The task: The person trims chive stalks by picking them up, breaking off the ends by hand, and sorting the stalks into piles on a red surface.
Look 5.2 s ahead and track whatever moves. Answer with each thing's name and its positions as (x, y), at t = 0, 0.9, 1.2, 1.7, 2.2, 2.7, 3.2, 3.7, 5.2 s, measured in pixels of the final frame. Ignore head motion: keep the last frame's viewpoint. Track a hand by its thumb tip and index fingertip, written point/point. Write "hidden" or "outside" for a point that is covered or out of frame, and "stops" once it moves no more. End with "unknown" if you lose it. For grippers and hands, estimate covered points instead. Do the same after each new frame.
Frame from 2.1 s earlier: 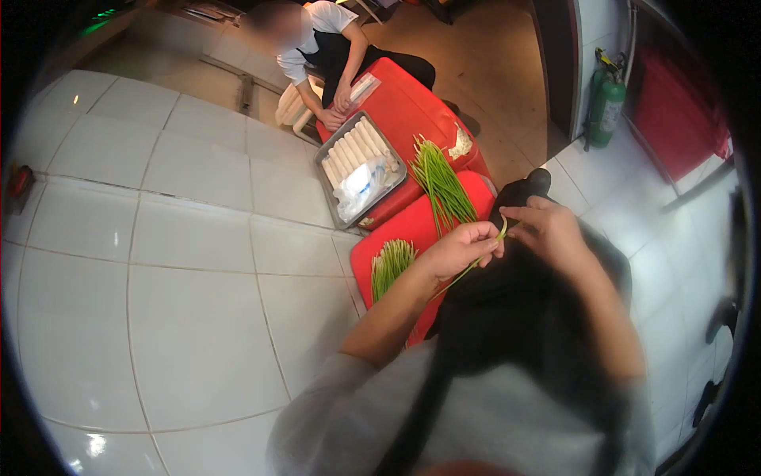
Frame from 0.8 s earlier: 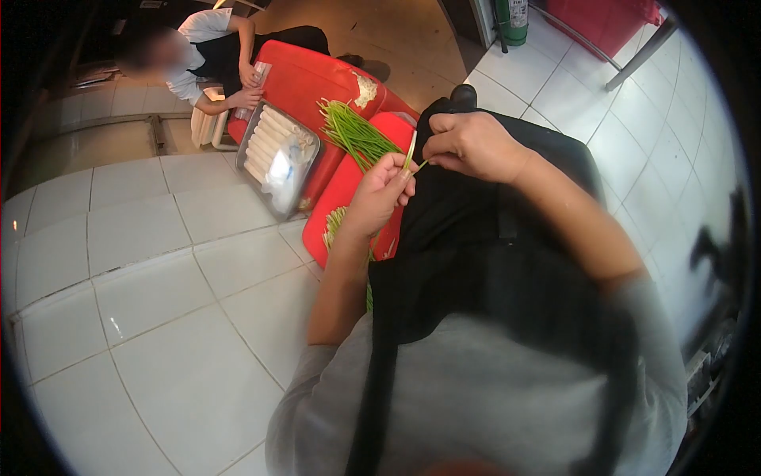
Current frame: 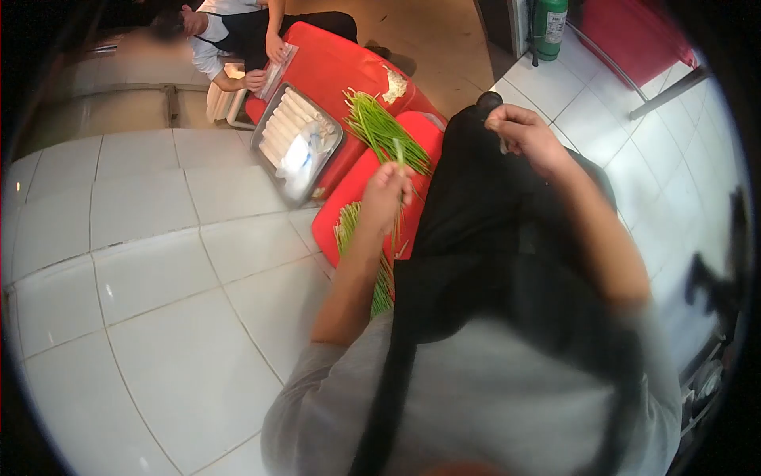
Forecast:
chive stalk: hidden hidden hidden hidden hidden (337, 248) (329, 225) (386, 176) (432, 151)
left hand: (402, 171)/(411, 174) (346, 182)/(360, 175) (323, 233)/(329, 229) (333, 248)/(331, 244) (333, 245)/(328, 244) (341, 251)/(333, 248) (334, 228)/(323, 216) (389, 179)/(391, 173) (434, 152)/(439, 154)
right hand: (493, 122)/(494, 129) (378, 180)/(375, 184) (374, 222)/(376, 223) (395, 235)/(388, 234) (391, 200)/(385, 196) (388, 201)/(385, 197) (362, 210)/(362, 210) (386, 155)/(393, 162) (457, 147)/(461, 149)

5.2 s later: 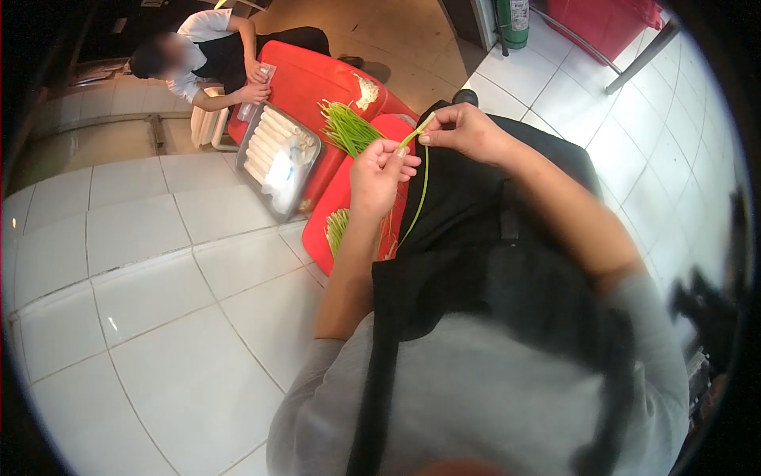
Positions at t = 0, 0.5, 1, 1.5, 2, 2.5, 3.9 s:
chive stalk: (400, 148) (377, 156) (417, 156) (410, 158) (407, 161) (330, 140) hidden
left hand: (402, 148)/(407, 150) (379, 155)/(384, 158) (417, 155)/(429, 162) (412, 151)/(422, 157) (409, 164)/(416, 172) (318, 118)/(325, 116) (339, 265)/(336, 263)
right hand: (423, 140)/(427, 141) (451, 89)/(452, 96) (439, 108)/(449, 90) (444, 122)/(439, 109) (442, 113)/(444, 105) (451, 108)/(452, 110) (379, 227)/(374, 223)

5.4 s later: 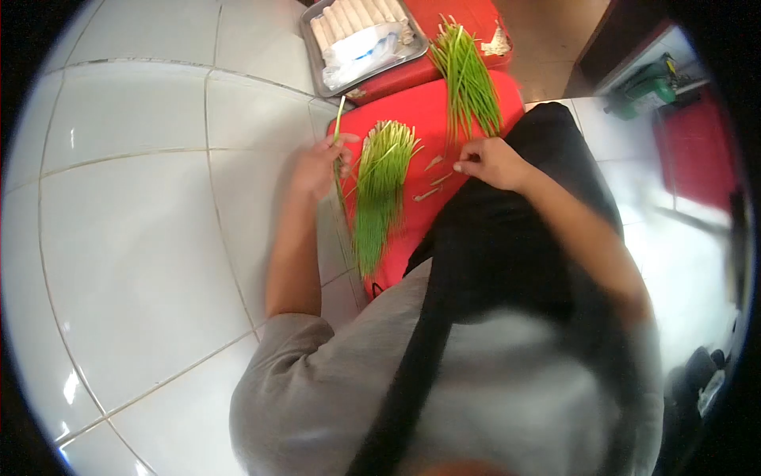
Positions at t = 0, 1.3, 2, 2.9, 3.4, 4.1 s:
chive stalk: (335, 145) (521, 128) (508, 121) (526, 141) (451, 68) hidden
left hand: (341, 140)/(356, 144) (519, 130)/(519, 130) (512, 121)/(513, 126) (523, 142)/(523, 155) (450, 44)/(454, 49) (351, 145)/(347, 145)
right hand: (462, 172)/(462, 161) (542, 142)/(544, 140) (588, 122)/(591, 122) (574, 135)/(577, 130) (571, 127)/(572, 126) (449, 172)/(444, 158)

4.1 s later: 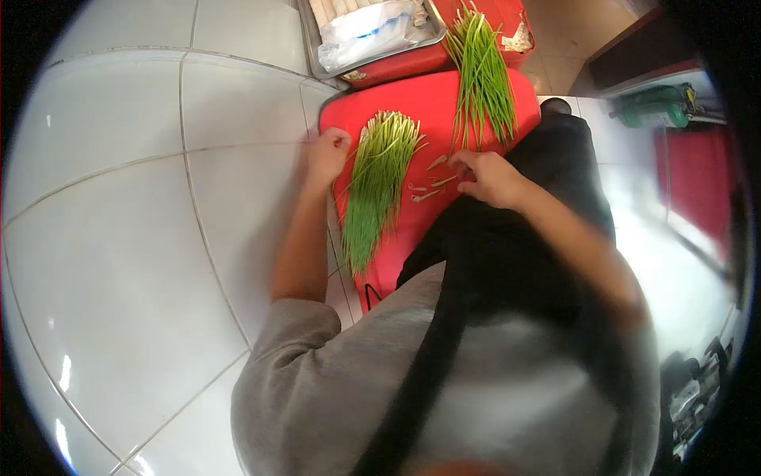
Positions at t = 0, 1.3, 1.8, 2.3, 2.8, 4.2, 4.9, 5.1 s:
chive stalk: hidden (368, 139) (483, 133) (471, 139) (411, 123) (510, 146) (559, 142) (564, 153)
left hand: (349, 138)/(344, 137) (373, 143)/(367, 137) (483, 145)/(477, 135) (471, 147)/(466, 140) (414, 116)/(422, 113) (505, 149)/(509, 157) (554, 143)/(556, 146) (554, 156)/(555, 164)
right hand: (462, 186)/(457, 169) (461, 165)/(461, 150) (497, 129)/(494, 130) (568, 121)/(562, 125) (550, 126)/(541, 129) (608, 115)/(602, 114) (566, 148)/(561, 148) (582, 143)/(574, 140)

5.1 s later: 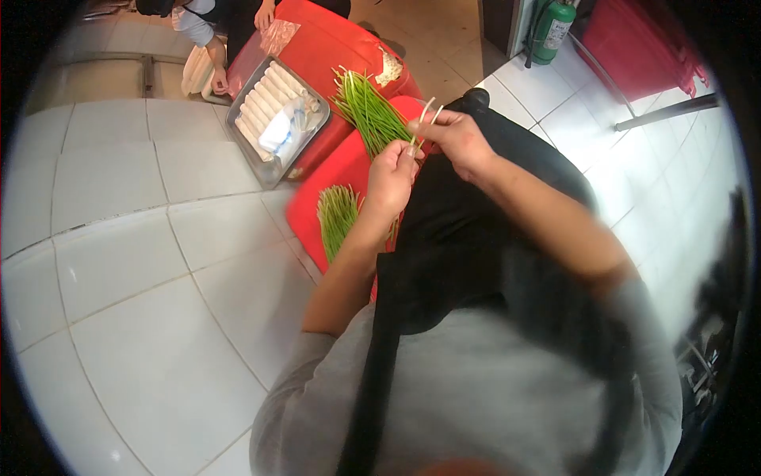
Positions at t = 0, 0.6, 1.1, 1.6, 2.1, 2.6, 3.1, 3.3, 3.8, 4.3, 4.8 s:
chive stalk: (414, 140) (351, 116) hidden hidden hidden hidden hidden hidden hidden hidden hidden
chive stalk: hidden hidden hidden hidden (314, 233) (340, 173) (435, 140) (443, 140) (460, 136) (438, 135) (449, 140)
thin chive leaf: hidden hidden hidden hidden hidden hidden hidden hidden hidden (540, 102) (494, 131)
left hand: (412, 148)/(419, 154) (344, 97)/(349, 95) (288, 197)/(289, 197) (323, 236)/(318, 237) (317, 235)/(315, 230) (338, 177)/(331, 166) (433, 144)/(435, 147) (444, 142)/(445, 145) (455, 138)/(458, 140) (438, 137)/(442, 141) (450, 141)/(451, 142)
right hand: (414, 123)/(411, 126) (513, 117)/(508, 113) (430, 141)/(419, 127) (405, 181)/(392, 171) (404, 178)/(395, 167) (343, 167)/(344, 168) (440, 129)/(440, 137) (508, 75)/(493, 81) (472, 130)/(472, 131) (575, 75)/(564, 71) (460, 127)/(461, 132)

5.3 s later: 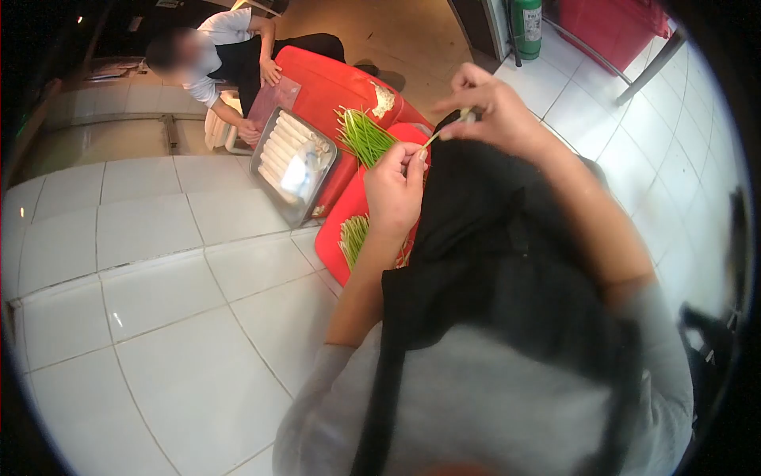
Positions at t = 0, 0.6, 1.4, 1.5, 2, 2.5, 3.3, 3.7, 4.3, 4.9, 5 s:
chive stalk: (424, 146) (427, 150) (424, 158) (423, 159) (423, 161) (421, 161) (351, 146) hidden hidden hidden hidden
thin chive leaf: (472, 117) (502, 121) (509, 149) (510, 152) (513, 169) (506, 165) (377, 193) (319, 210) (387, 269) (374, 280) (374, 280)
left hand: (422, 153)/(422, 153) (421, 161)/(421, 159) (419, 166)/(421, 165) (419, 166)/(420, 166) (418, 167)/(420, 167) (415, 170)/(415, 168) (342, 117)/(339, 119) (347, 218)/(359, 220) (343, 269)/(341, 270) stops
right hand: (451, 131)/(437, 106) (459, 106)/(458, 101) (445, 144)/(442, 137) (441, 143)/(441, 142) (441, 142)/(440, 144) (461, 118)/(466, 126) (444, 39)/(444, 56) (292, 161)/(294, 173) (401, 249)/(392, 244) (380, 249)/(373, 248) (380, 250)/(370, 249)

